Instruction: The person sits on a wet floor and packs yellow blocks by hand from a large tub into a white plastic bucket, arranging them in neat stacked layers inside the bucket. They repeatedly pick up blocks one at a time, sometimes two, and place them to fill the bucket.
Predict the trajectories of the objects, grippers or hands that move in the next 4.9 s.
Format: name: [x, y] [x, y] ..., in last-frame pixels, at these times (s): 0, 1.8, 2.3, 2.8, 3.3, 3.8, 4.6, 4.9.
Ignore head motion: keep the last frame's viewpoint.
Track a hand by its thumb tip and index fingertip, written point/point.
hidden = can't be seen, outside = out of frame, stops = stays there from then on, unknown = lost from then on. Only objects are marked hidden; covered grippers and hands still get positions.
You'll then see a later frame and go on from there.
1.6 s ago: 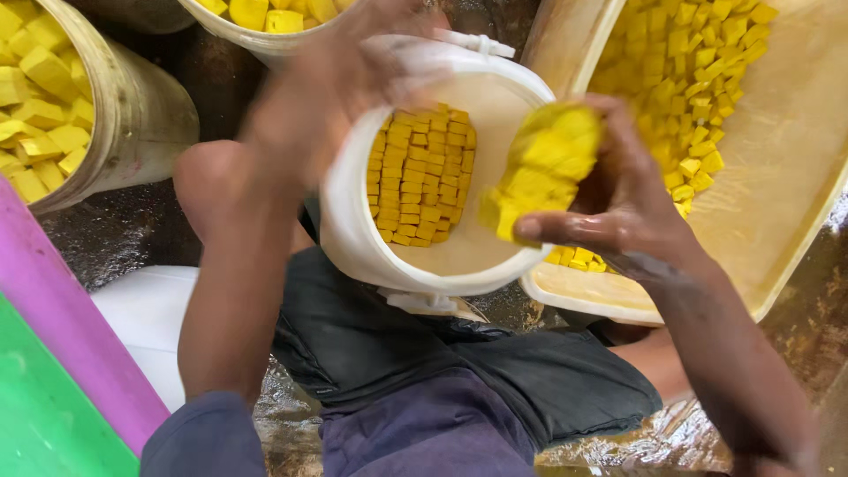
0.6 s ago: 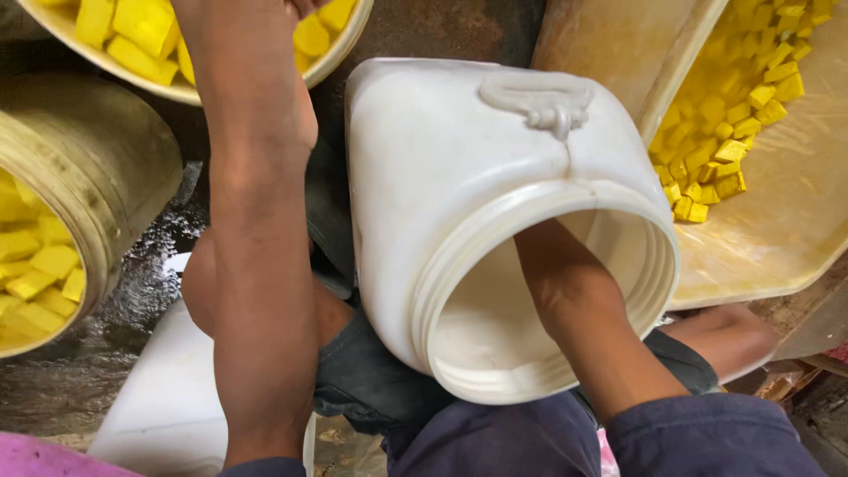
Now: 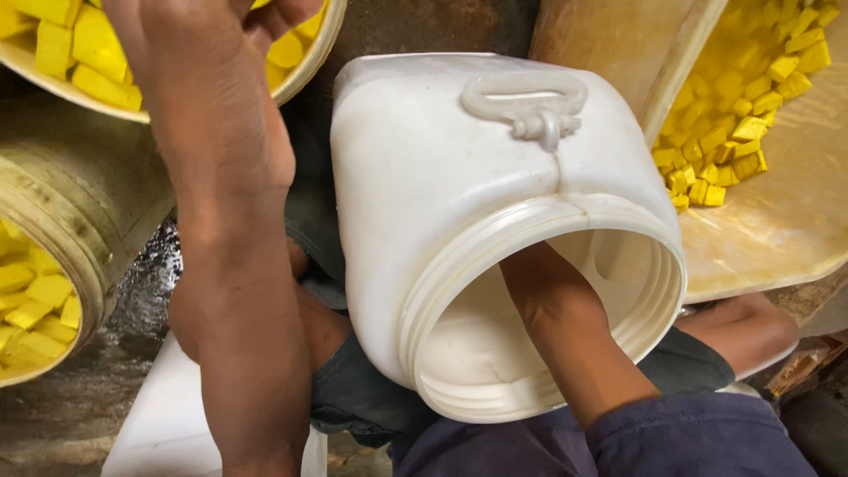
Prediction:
stack of yellow blocks: hidden hidden hidden hidden hidden hidden [721, 134] [693, 148]
right hand: [456, 202]/[462, 156] [457, 172]/[457, 145] [430, 259]/[409, 228] [742, 176]/[739, 154] [716, 181]/[718, 161] [718, 190]/[718, 181] [706, 148]/[718, 127] [678, 161]/[697, 139]

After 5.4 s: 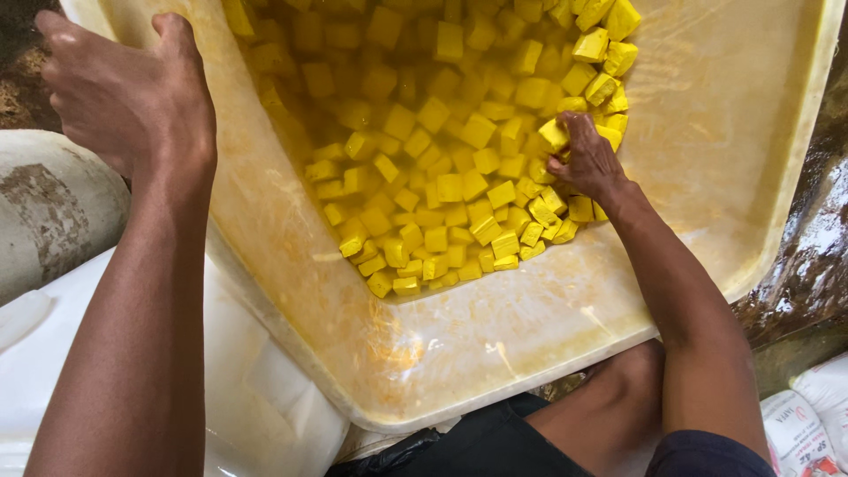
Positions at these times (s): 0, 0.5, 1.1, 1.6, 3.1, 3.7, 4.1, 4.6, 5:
stack of yellow blocks: [554, 134] [550, 144] [523, 127] [518, 124] outside outside outside outside outside
left hand: [156, 31]/[73, 32] [161, 31]/[72, 30] [158, 31]/[79, 33] [169, 28]/[100, 40] outside [2, 476]/[95, 419] outside outside outside
right hand: [547, 161]/[558, 123] [550, 165]/[554, 135] [502, 148]/[531, 114] [495, 137]/[529, 100] outside outside outside outside outside

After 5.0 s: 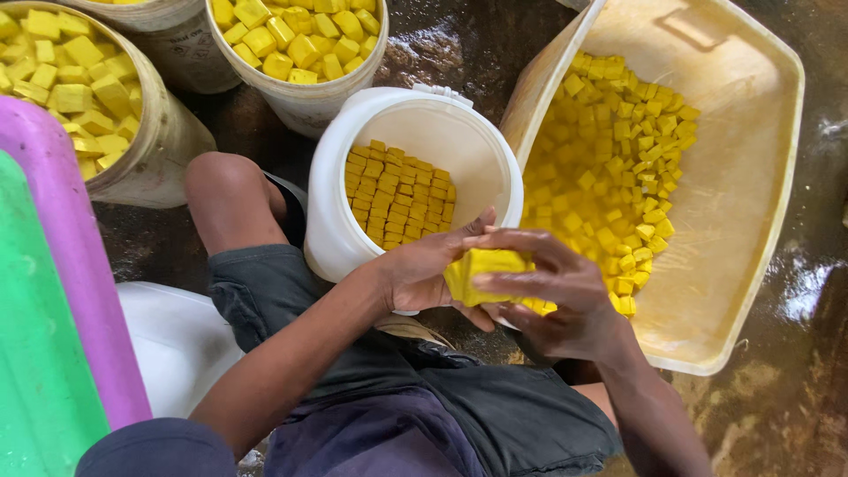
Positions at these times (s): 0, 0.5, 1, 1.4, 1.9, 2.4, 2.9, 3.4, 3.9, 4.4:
stack of yellow blocks: [488, 276] [482, 247] [474, 256] [474, 263] [484, 306] [497, 211] hidden hidden hidden hidden
left hand: [478, 219]/[518, 246] [473, 212]/[504, 252] [466, 210]/[487, 255] [472, 212]/[504, 251] [461, 245]/[504, 305] [292, 80]/[346, 90] [315, 2]/[336, 22] outside/[343, 2] [349, 3]/[363, 19] outside/[363, 12]
right hand: [497, 311]/[491, 283] [492, 249]/[486, 223] [477, 254]/[471, 236] [478, 259]/[476, 233] [479, 298]/[487, 262] [500, 221]/[487, 175] [391, 191]/[402, 165] [415, 196]/[422, 176] [415, 206]/[420, 190] [415, 208]/[419, 196]

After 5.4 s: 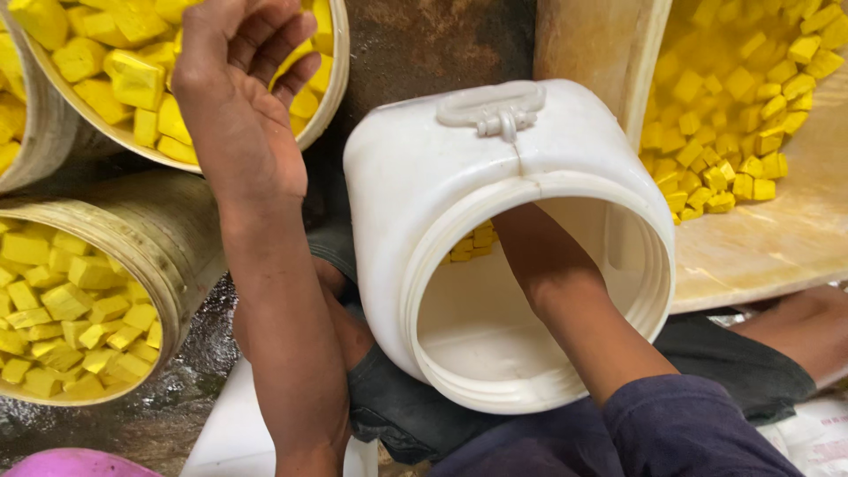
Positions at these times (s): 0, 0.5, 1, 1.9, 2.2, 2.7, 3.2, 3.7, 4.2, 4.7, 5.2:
small handful of yellow blocks: hidden hidden hidden [656, 181] [759, 309] hidden hidden hidden hidden hidden hidden
left hand: [218, 4]/[263, 5] [219, 10]/[247, 9] [336, 135]/[344, 94] [348, 97]/[380, 99] [225, 12]/[257, 8] [193, 14]/[235, 6] outside [325, 4]/outside [319, 6]/[342, 13] [313, 15]/[328, 33] [310, 7]/[321, 20]
right hand: [457, 161]/[455, 149] [453, 155]/[451, 150] [749, 275]/[722, 254] [658, 192]/[662, 159] [750, 330]/[714, 247] unknown

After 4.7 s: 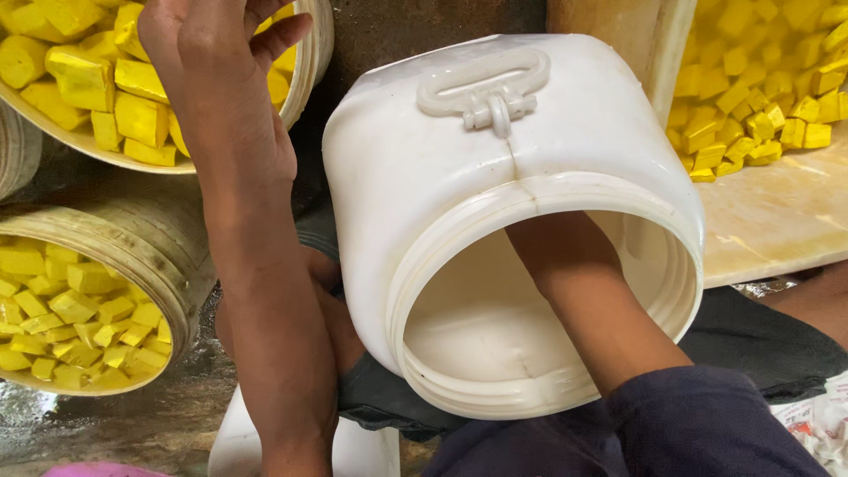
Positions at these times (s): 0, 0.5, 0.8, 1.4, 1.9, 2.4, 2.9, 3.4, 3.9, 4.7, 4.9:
left hand: outside outside outside [217, 11]/[202, 9] [223, 23]/[190, 9] [220, 23]/[197, 21] [205, 16]/[209, 40] outside [156, 20]/[185, 9] outside outside

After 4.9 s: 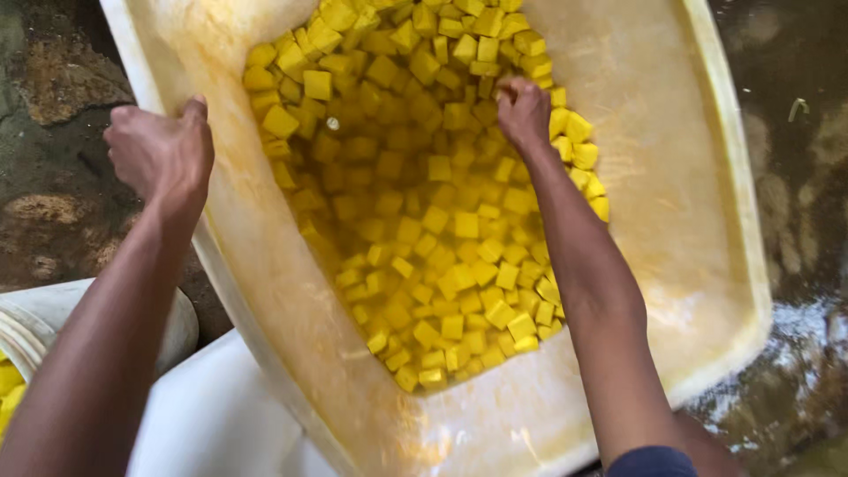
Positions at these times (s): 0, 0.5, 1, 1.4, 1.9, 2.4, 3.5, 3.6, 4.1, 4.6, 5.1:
yellow block: hidden hidden hidden hidden hidden hidden hidden hidden hidden [337, 25] [355, 58]
left hand: [188, 110]/[164, 123] [198, 117]/[172, 134] [206, 114]/[182, 135] [205, 116]/[184, 130] [204, 115]/[186, 133] [205, 100]/[183, 125] [203, 113]/[185, 132] [203, 113]/[183, 133] [203, 119]/[185, 134] [199, 128]/[183, 137] [207, 123]/[192, 141]
right hand: [496, 85]/[493, 74] [319, 18]/outside [333, 21]/[322, 3] [336, 32]/[326, 1] [362, 47]/[364, 48] [427, 159]/[396, 134] [324, 16]/[348, 1] [324, 19]/[336, 12] [335, 23]/outside [327, 36]/outside [345, 61]/[356, 21]

